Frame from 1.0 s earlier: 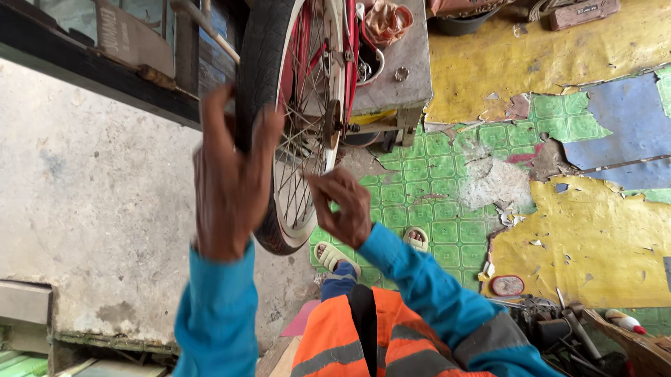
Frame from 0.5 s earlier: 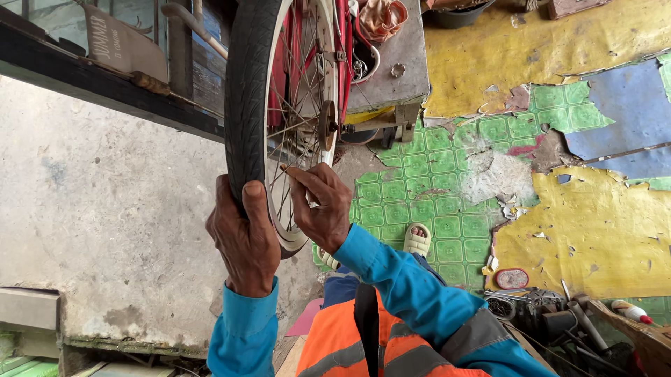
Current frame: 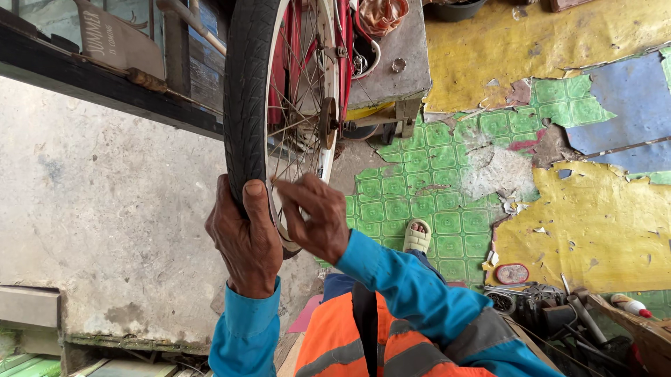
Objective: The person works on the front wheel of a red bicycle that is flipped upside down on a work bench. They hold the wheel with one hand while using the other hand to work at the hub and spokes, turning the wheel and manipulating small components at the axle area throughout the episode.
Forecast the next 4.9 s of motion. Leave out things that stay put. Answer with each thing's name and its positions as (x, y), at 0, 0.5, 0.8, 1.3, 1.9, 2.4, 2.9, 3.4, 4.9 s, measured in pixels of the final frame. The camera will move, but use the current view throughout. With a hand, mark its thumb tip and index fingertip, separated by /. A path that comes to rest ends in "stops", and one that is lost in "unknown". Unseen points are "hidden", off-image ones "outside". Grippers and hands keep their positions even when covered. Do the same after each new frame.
small tan scrubbing tool: (275, 181) (271, 200) (270, 168) (272, 191) (269, 185) (270, 168) (274, 185) (274, 158) (278, 160)
left hand: (250, 185)/(256, 187) (245, 176)/(252, 186) (243, 173)/(250, 181) (243, 170)/(252, 179) (242, 165)/(252, 168) (244, 166)/(254, 172) (244, 164)/(253, 168) (246, 165)/(255, 165) (244, 159)/(252, 170)
right hand: (286, 200)/(276, 183) (286, 210)/(272, 193) (288, 187)/(273, 166) (285, 199)/(272, 181) (287, 195)/(271, 176) (292, 193)/(273, 175) (287, 193)/(269, 176) (290, 180)/(276, 157) (297, 171)/(283, 158)

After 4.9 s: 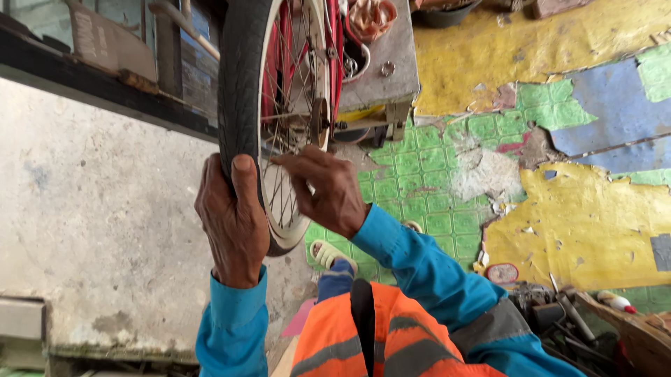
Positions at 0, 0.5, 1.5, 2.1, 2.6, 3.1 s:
small tan scrubbing tool: (273, 160) (264, 166) (280, 150) (278, 148) (291, 145) (265, 154)
left hand: (240, 159)/(247, 170) (241, 162)/(250, 167) (239, 135)/(247, 131) (240, 129)/(245, 144) (241, 135)/(250, 144) (241, 141)/(251, 149)
right hand: (292, 172)/(278, 159) (288, 169)/(275, 161) (287, 176)/(272, 149) (285, 170)/(274, 144) (300, 160)/(288, 137) (289, 164)/(277, 158)

